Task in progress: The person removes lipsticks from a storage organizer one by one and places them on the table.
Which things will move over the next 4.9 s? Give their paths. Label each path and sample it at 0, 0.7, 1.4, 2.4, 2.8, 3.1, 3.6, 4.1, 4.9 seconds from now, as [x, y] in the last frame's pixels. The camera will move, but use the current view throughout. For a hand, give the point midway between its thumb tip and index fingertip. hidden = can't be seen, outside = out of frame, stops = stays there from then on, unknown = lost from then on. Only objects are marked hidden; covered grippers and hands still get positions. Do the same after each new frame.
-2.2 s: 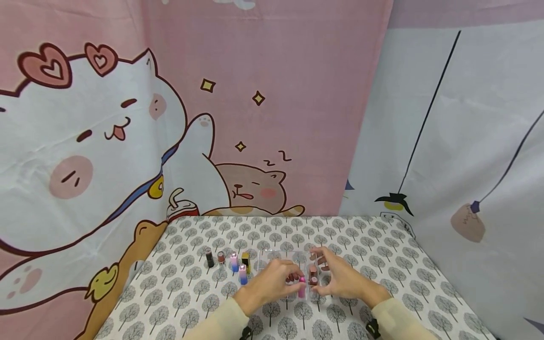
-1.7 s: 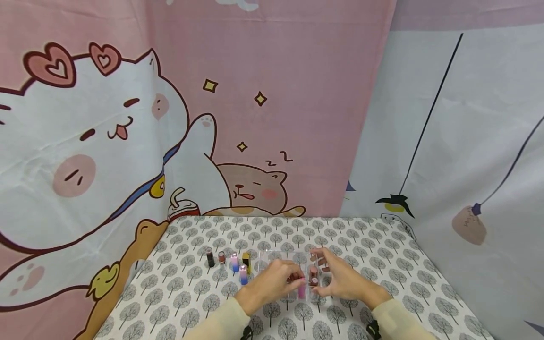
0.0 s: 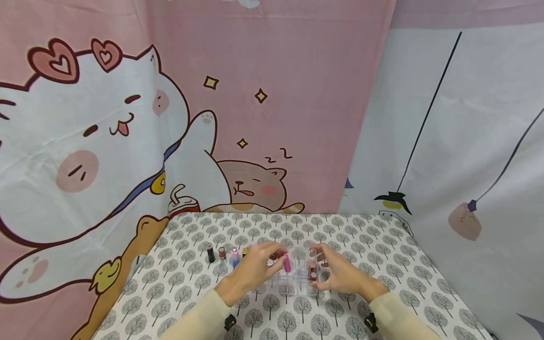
hot pink lipstick: [286, 263] [270, 260] [256, 254] [238, 249] [232, 250] [232, 253] [233, 258] [232, 265] [233, 268]
left hand: [293, 258] [277, 254] [260, 248] [240, 243] [235, 245] [236, 248] [237, 253] [240, 262] [239, 263]

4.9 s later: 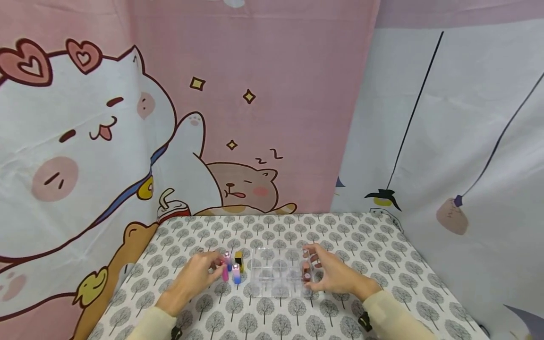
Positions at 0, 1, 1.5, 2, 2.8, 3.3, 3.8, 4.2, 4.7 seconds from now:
rose gold lipstick: [306, 268] [306, 268] [306, 268] [306, 268] [306, 268] [306, 269] [306, 265] [303, 263] [296, 260]
left hand: [232, 268] [268, 258] [294, 264] [307, 266] [312, 269] [312, 268] [312, 264] [310, 261] [304, 259]

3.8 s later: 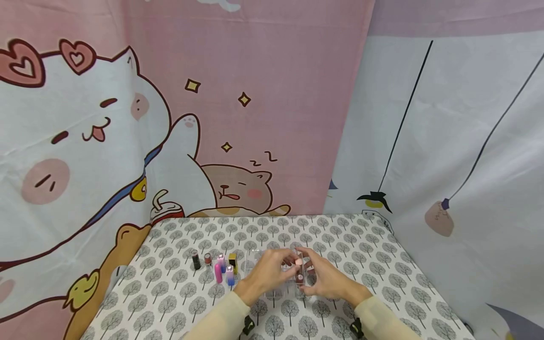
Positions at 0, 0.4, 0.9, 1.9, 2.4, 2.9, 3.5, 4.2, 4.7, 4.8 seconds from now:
rose gold lipstick: [299, 266] [296, 264] [290, 261] [268, 255] [254, 254] [239, 250] [220, 250] [208, 254] [204, 263] [203, 264]
left hand: [305, 265] [303, 262] [297, 260] [274, 252] [260, 249] [243, 245] [224, 244] [210, 248] [208, 257] [208, 259]

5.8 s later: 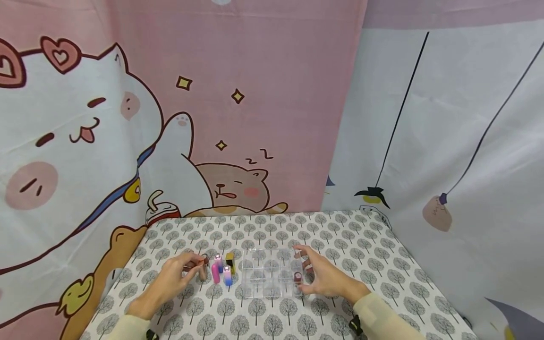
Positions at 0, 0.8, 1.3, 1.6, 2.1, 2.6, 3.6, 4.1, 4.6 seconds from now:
left hand: [208, 265] [206, 261] [215, 255] [229, 254] [255, 258] [279, 268] [301, 276] [305, 275] [305, 280]

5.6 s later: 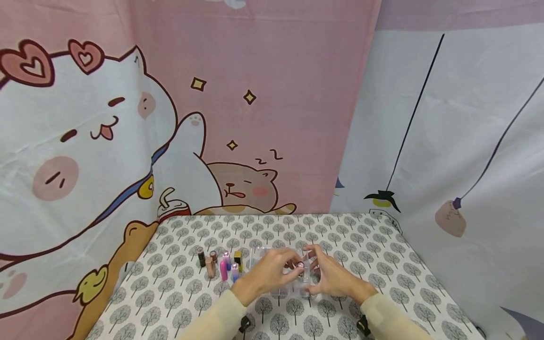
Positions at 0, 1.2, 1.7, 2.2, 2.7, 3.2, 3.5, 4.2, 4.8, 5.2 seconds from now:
short silver lipstick with dark red top: [300, 268] [264, 256] [251, 253] [234, 249] [217, 246] [207, 246] [200, 247] [195, 252] [195, 260] [197, 267]
left hand: [308, 268] [271, 256] [258, 252] [242, 250] [223, 247] [212, 246] [206, 246] [200, 250] [202, 257] [203, 263]

